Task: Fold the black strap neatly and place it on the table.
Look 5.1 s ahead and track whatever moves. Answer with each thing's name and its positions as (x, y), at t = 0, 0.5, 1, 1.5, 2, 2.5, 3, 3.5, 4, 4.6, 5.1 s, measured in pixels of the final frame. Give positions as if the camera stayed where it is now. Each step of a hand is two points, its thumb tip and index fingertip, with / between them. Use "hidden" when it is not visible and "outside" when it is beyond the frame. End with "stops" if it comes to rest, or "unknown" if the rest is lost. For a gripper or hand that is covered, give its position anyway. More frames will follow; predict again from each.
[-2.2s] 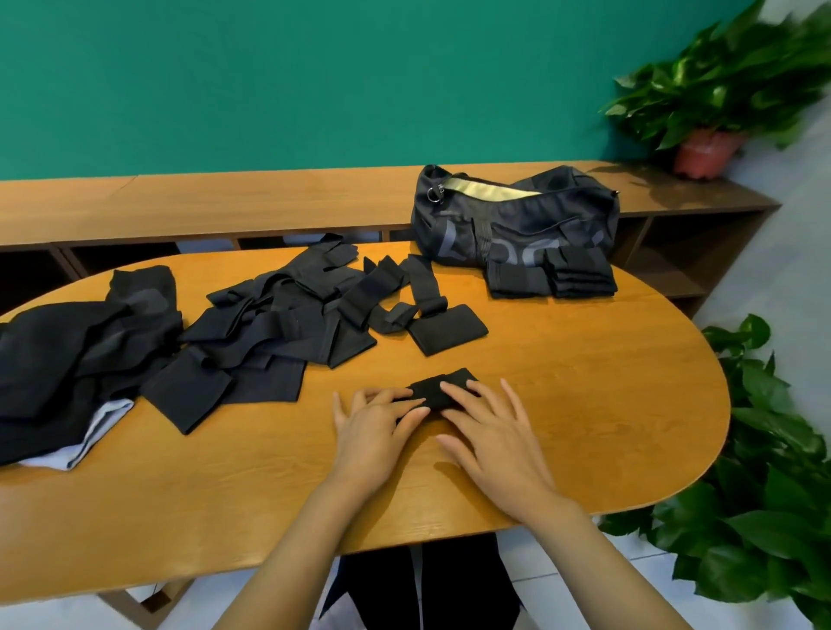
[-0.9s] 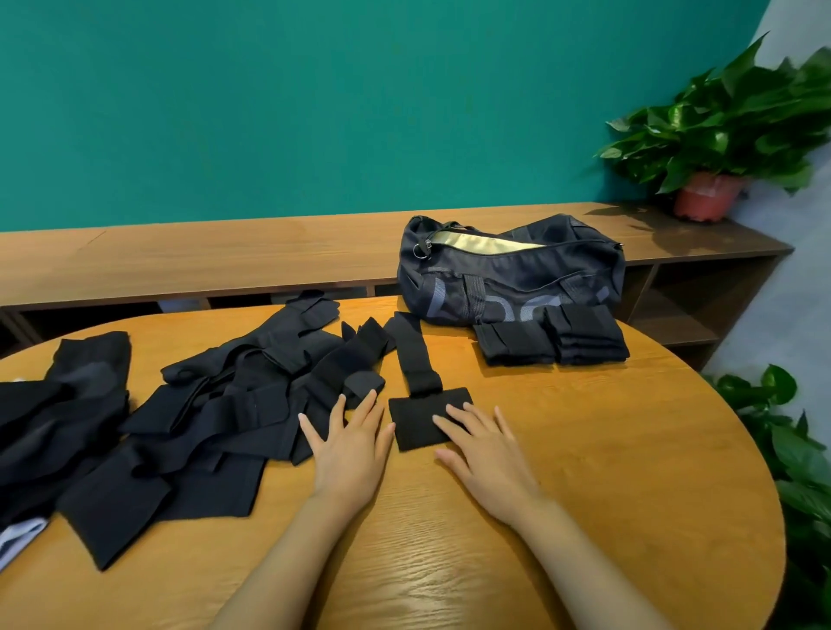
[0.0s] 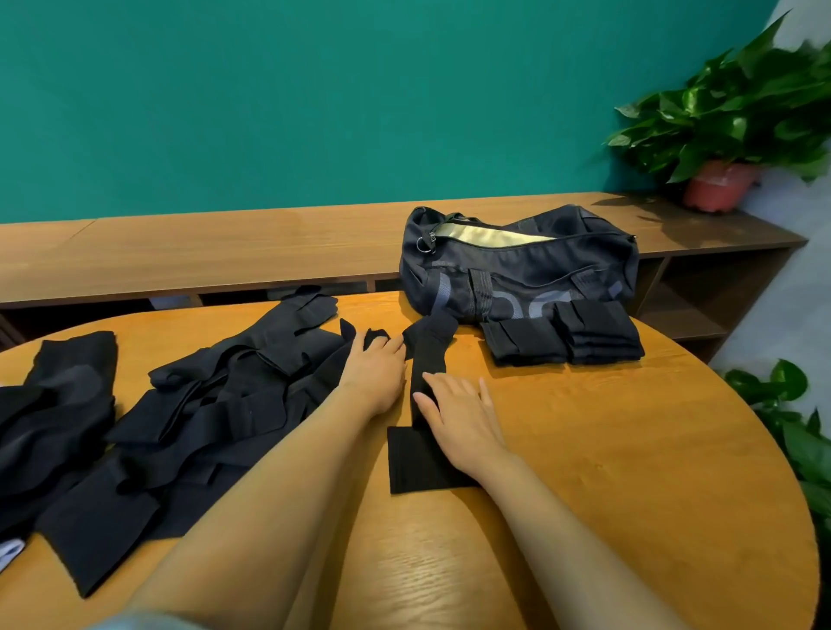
black wrap strap: (432, 442) (452, 502) (468, 535) (457, 575) (451, 576) (451, 576) (450, 588) (451, 599) (450, 603) (444, 576) (442, 577)
left hand: (405, 362)/(407, 337) (395, 353)/(397, 334) (424, 400)/(426, 374) outside/(452, 569) outside/(435, 582) outside/(443, 605) (432, 629)/(431, 617) outside/(440, 614) (424, 622)/(425, 597) (419, 613)/(405, 560) outside/(440, 598)
right hand: (418, 390)/(422, 366) (436, 446)/(439, 400) (459, 483)/(456, 429) (458, 605)/(478, 514) outside/(448, 613) outside/(458, 621) outside/(458, 602) outside/(454, 610) outside/(480, 610) (469, 612)/(477, 557) outside/(444, 598)

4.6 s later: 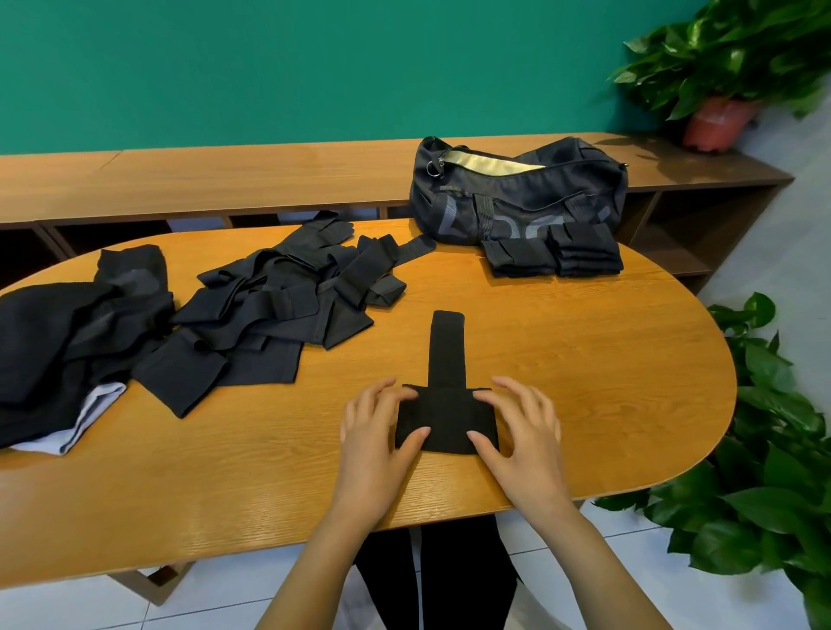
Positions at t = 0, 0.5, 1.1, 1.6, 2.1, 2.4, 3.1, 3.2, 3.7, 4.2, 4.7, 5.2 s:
black wrap strap: (447, 410) (446, 408) (446, 418) (449, 427) (449, 429) (452, 428) (449, 407) (448, 406) (442, 412) (444, 411) (448, 423) (450, 430)
left hand: (429, 423)/(419, 388) (441, 436)/(444, 417) (447, 441)/(450, 423) (452, 448)/(447, 420) (442, 433)/(446, 421) (448, 442)/(444, 414) (427, 421)/(424, 410) (427, 421)/(416, 409) (449, 443)/(441, 406) (437, 430)/(440, 413) (442, 433)/(440, 417) (450, 445)/(441, 417)
right hand: (465, 426)/(473, 391) (454, 448)/(447, 417) (464, 432)/(455, 441) (459, 442)/(453, 438) (456, 449)/(452, 428) (464, 435)/(458, 409) (466, 428)/(483, 386) (464, 428)/(494, 375) (465, 426)/(453, 403) (460, 437)/(452, 416) (456, 441)/(455, 422) (461, 438)/(451, 423)

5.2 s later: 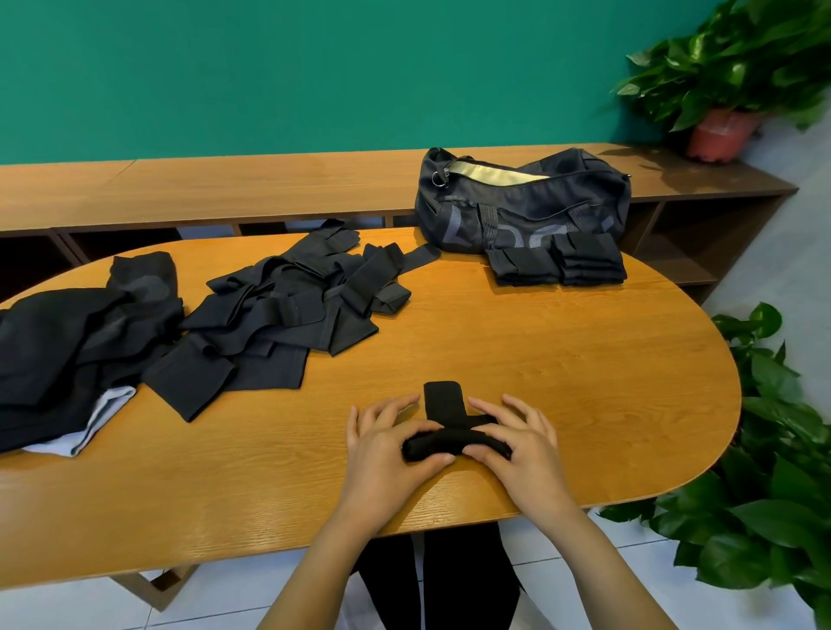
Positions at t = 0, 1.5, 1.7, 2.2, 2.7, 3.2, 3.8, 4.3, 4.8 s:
black wrap strap: (453, 436) (447, 411) (450, 411) (461, 358) (519, 248) stops
black wrap strap: hidden hidden hidden hidden hidden hidden (347, 330) (453, 373) (435, 374)
left hand: (453, 451)/(445, 424) (437, 426)/(398, 364) (440, 432)/(427, 386) (446, 361)/(442, 351) (409, 327)/(391, 313) (404, 328)/(394, 309) (330, 332)/(314, 298) (320, 330)/(311, 303) (378, 302)/(386, 278)
right hand: (465, 444)/(455, 430) (474, 422)/(497, 366) (471, 421)/(488, 370) (454, 393)/(455, 394) (510, 270)/(519, 252) (490, 270)/(493, 273) (348, 324)/(367, 293) (461, 354)/(458, 335) (382, 307)/(406, 286)

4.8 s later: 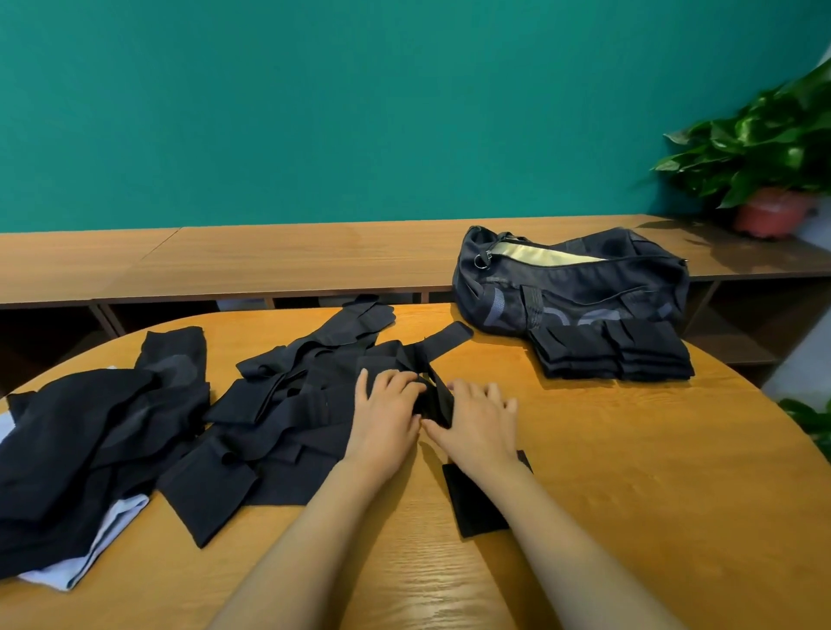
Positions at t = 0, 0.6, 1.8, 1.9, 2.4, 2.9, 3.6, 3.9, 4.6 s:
black wrap strap: (483, 494) (494, 470) (516, 481) (515, 481) (533, 542) (548, 593) (540, 582) (531, 565) (514, 577)
left hand: (418, 403)/(428, 375) (422, 357)/(428, 322) (456, 412)/(449, 395) (450, 414)/(443, 382) (508, 577)/(504, 522) outside/(525, 583) (502, 601)/(505, 576) (491, 580)/(484, 565) (509, 624)/(502, 568)
right hand: (423, 409)/(448, 383) (478, 380)/(473, 373) (509, 408)/(516, 390) (510, 440)/(523, 406) (539, 550)/(550, 475) outside/(540, 572) (571, 598)/(555, 574) (580, 585)/(578, 570) outside/(515, 562)

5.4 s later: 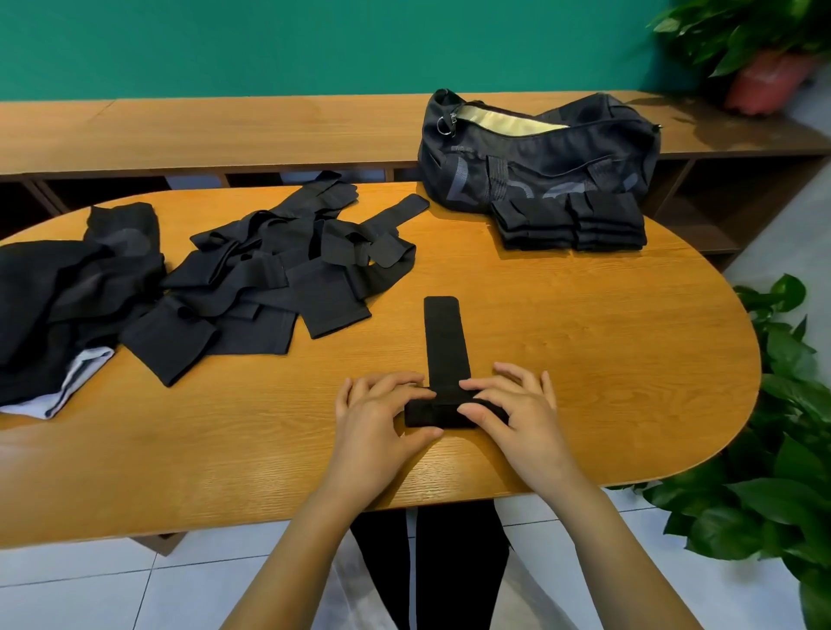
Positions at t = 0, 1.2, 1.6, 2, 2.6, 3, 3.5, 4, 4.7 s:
black wrap strap: (449, 403) (453, 382) (453, 381) (452, 386) (453, 398) (455, 395) (449, 363) (444, 351) (469, 300)
left hand: (442, 423)/(437, 387) (418, 389)/(391, 336) (453, 419)/(447, 374) (440, 398)/(442, 388) (446, 406)/(446, 383) (445, 404)/(440, 376) (422, 375)/(414, 386) (427, 379)/(422, 331) (433, 310)/(423, 287)
right hand: (461, 403)/(457, 409) (485, 389)/(503, 350) (462, 421)/(456, 376) (455, 417)/(455, 390) (459, 412)/(457, 391) (472, 397)/(465, 384) (482, 375)/(489, 348) (484, 360)/(485, 340) (462, 341)/(473, 340)

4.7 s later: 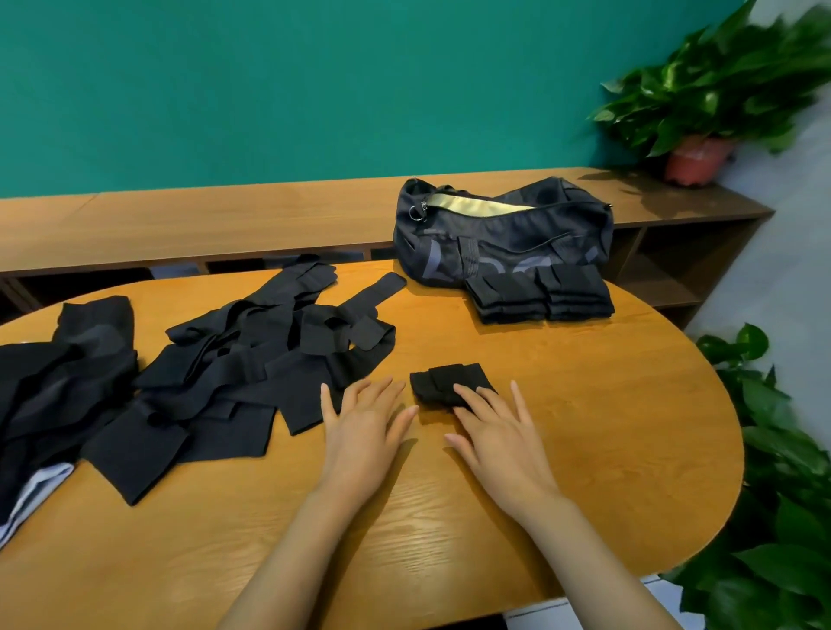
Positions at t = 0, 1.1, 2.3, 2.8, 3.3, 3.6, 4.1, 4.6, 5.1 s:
black wrap strap: (451, 384) (504, 347) (503, 285) stops
black wrap strap: (309, 391) (309, 391) (309, 391) (365, 386) (358, 382) (381, 391) (427, 423) (424, 480) (426, 481)
left hand: (414, 402)/(404, 374) (407, 411)/(403, 390) (346, 403)/(348, 386) (301, 387)/(297, 364) (318, 358)/(331, 317) (310, 361)/(330, 334) (362, 379)/(360, 344) (390, 392)/(405, 364) (398, 335)/(404, 339)
right hand: (447, 429)/(458, 423) (493, 383)/(498, 362) (376, 377)/(366, 355) (408, 386)/(406, 369) (355, 427)/(351, 391) (384, 428)/(381, 406) (442, 435)/(447, 445) (424, 445)/(415, 410) (435, 448)/(424, 416)

